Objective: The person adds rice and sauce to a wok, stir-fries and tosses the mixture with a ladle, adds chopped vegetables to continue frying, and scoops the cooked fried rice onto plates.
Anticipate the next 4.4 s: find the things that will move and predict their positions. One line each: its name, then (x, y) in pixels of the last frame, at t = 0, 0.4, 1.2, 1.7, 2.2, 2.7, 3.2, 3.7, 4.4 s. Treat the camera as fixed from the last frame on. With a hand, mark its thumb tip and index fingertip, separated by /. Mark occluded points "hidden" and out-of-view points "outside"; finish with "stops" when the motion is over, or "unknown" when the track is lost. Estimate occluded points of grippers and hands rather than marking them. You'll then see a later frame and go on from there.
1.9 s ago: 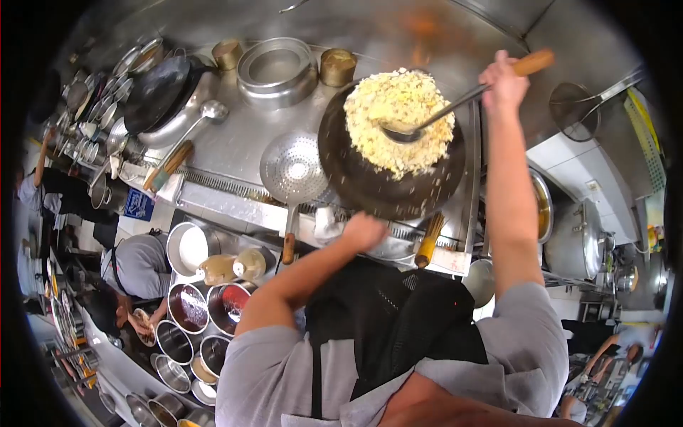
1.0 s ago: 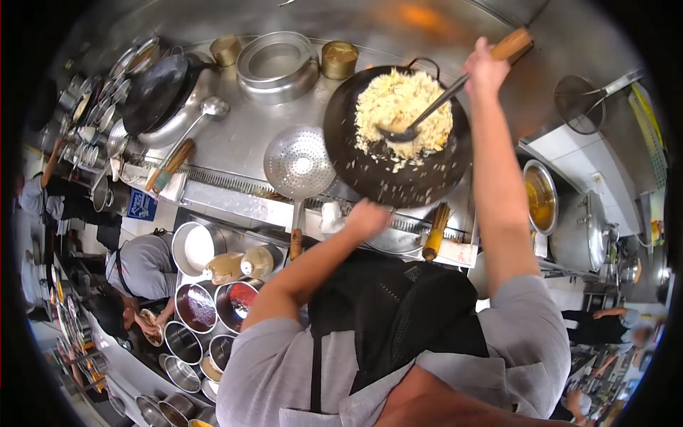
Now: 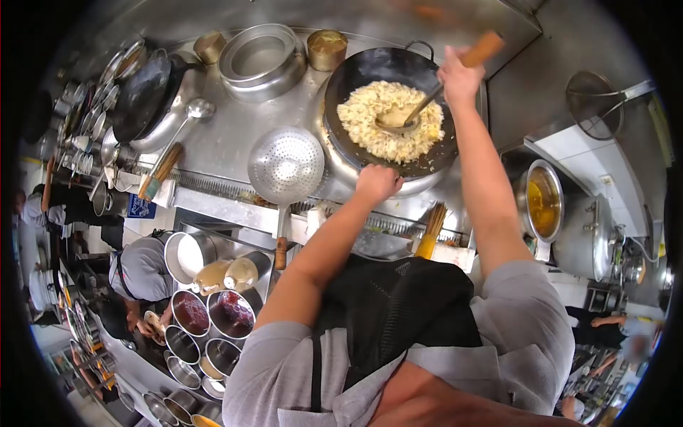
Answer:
long steel ladle with wooden handle: (432, 95) (416, 85) (411, 102) (460, 99) (468, 118) (472, 101) (509, 87) (443, 83) (453, 69)
right hand: (451, 44)/(454, 53) (405, 58)/(414, 65) (416, 55)/(426, 66) (478, 39)/(482, 49) (488, 61)/(491, 75) (501, 54)/(504, 64) (533, 46)/(534, 57) (458, 48)/(463, 63) (474, 34)/(478, 45)

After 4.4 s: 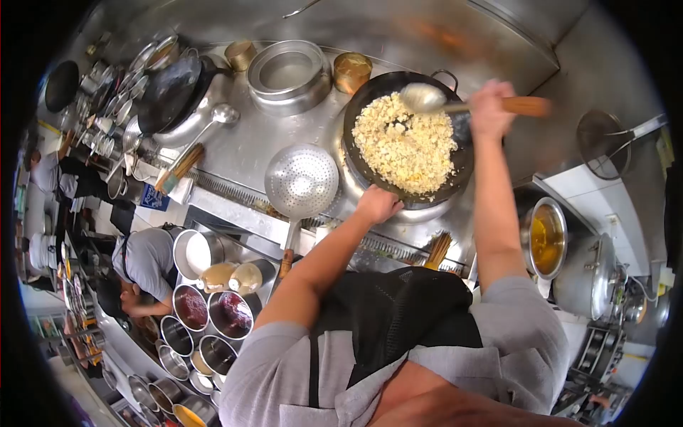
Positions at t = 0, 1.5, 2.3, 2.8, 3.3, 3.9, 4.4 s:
black wok with fried rice: (409, 139) (380, 202) (385, 194) (381, 188) (407, 145) (408, 137) (408, 137)
long steel ladle with wooden handle: (465, 107) (532, 161) (471, 135) (467, 128) (482, 123) (439, 109) (459, 104)
left hand: (400, 207)/(389, 207) (402, 263)/(389, 262) (378, 270)/(369, 268) (388, 261)/(382, 253) (409, 211)/(398, 212) stops
right hand: (488, 74)/(491, 84) (626, 111)/(630, 105) (517, 64)/(520, 80) (517, 65)/(520, 81) (520, 74)/(514, 87) (419, 66)/(429, 74) (468, 64)/(471, 73)

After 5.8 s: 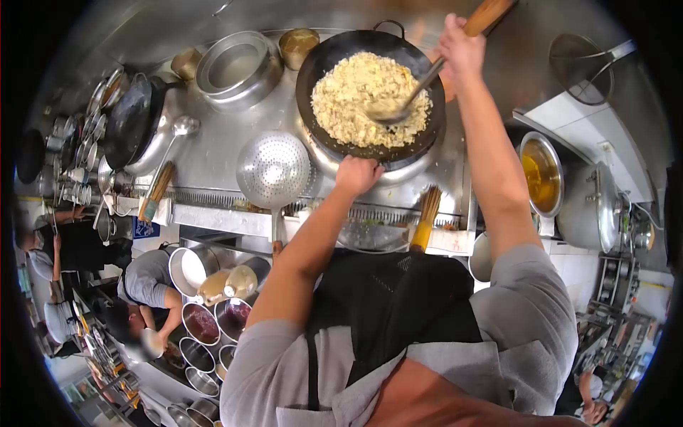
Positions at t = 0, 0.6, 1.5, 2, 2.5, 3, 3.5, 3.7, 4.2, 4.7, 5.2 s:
black wok with fried rice: (370, 98) (371, 96) (366, 97) (366, 99) (352, 162) (353, 154) (359, 128) (352, 168) (358, 131) (366, 104) (369, 103)
long steel ladle with wooden handle: (432, 73) (461, 61) (383, 54) (369, 63) (500, 73) (427, 98) (395, 98) (451, 84) (408, 56) (381, 71) (389, 69)
left hand: (383, 168)/(370, 172) (382, 169)/(369, 173) (381, 168)/(369, 172) (381, 169)/(371, 172) (386, 225)/(370, 223) (371, 228)/(357, 228) (373, 211)/(363, 212) (366, 242)/(355, 242) (370, 207)/(358, 210) (382, 172)/(372, 178) (381, 172)/(371, 177)
right hand: (446, 22)/(452, 31) (468, 16)/(471, 28) (373, 16)/(384, 27) (351, 39)/(366, 47) unknown

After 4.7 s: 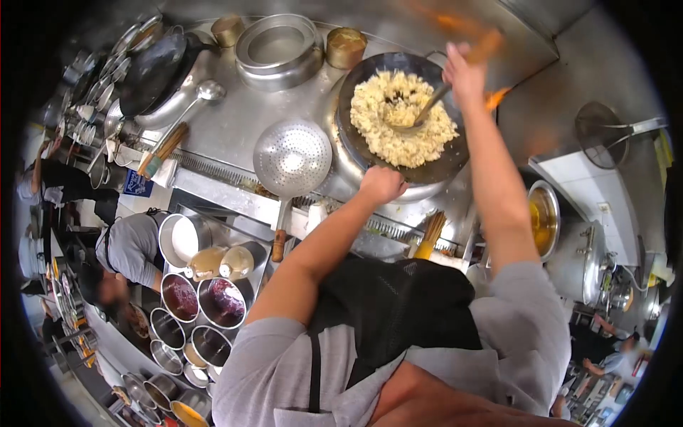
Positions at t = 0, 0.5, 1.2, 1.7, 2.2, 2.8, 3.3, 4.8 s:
black wok with fried rice: (406, 118) (413, 119) (421, 123) (430, 124) (428, 128) (425, 125) (416, 128) (383, 155)
long steel ladle with wooden handle: (440, 94) (459, 96) (472, 111) (521, 120) (476, 130) (503, 105) (440, 107) (453, 119)
left hand: (405, 187)/(393, 190) (405, 186)/(393, 188) (404, 188)/(392, 189) (405, 186)/(392, 187) (405, 187)/(394, 186) (406, 185)/(395, 186) (408, 187)/(396, 187) (399, 211)/(386, 209)
right hand: (456, 47)/(463, 54) (438, 49)/(448, 61) (489, 76)/(489, 87) (547, 79)/(546, 89) (498, 94)/(501, 103) (537, 72)/(535, 82) (439, 74)/(445, 87) (509, 37)/(513, 52)

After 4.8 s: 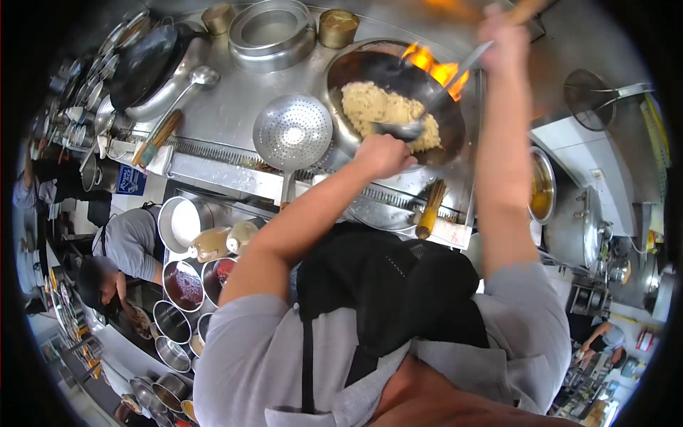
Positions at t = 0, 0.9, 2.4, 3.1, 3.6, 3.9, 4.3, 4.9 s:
black wok with fried rice: (395, 107) (402, 99) (401, 92) (392, 128) (389, 122) (403, 86) stops
long steel ladle with wooden handle: (454, 79) (416, 105) (442, 147) (424, 150) (447, 175) (568, 108) (448, 101) (474, 101)
left hand: (408, 168)/(394, 169) (407, 158)/(395, 158) (402, 150)/(389, 150) (393, 219)/(384, 213) (402, 187)/(387, 183) (398, 183)/(405, 167) (322, 247)/(324, 240) (311, 319)/(311, 317)
right hand: (499, 7)/(503, 20) (416, 108)/(415, 103) (477, 197)/(461, 168) (452, 217)/(445, 184) (452, 247)/(461, 207) (521, 193)/(538, 151) (455, 155)/(451, 136) (480, 157)/(475, 136)

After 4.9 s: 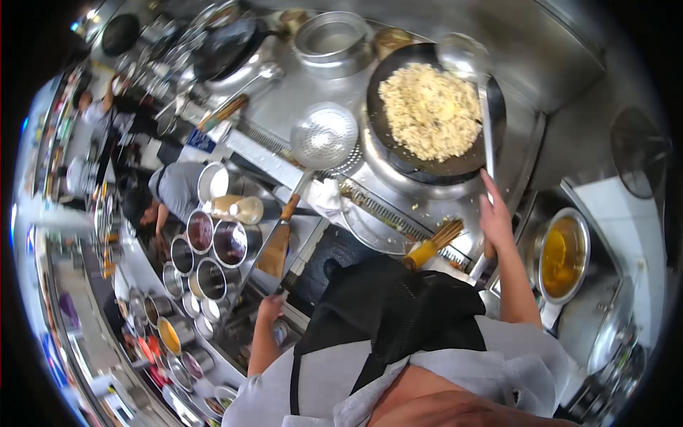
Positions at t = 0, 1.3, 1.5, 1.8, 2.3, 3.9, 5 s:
long steel ladle with wooden handle: (487, 133) (427, 193) (436, 194) (440, 198) (507, 202) (468, 168) hidden
small steel bowl for chopped greens: hidden (232, 406) (234, 405) (152, 356) (334, 32) (351, 203) hidden
left hand: (284, 299)/(285, 298) (243, 412)/(244, 410) (236, 413)/(238, 410) (160, 373)/(158, 368) (346, 80)/(339, 80) (328, 191)/(332, 166) (255, 374)/(252, 377)
right hand: (482, 199)/(481, 174) (427, 209)/(420, 187) (436, 225)/(439, 200) (438, 257)/(448, 244) (488, 289)/(502, 270) (454, 238)/(469, 216) (395, 77)/(393, 71)

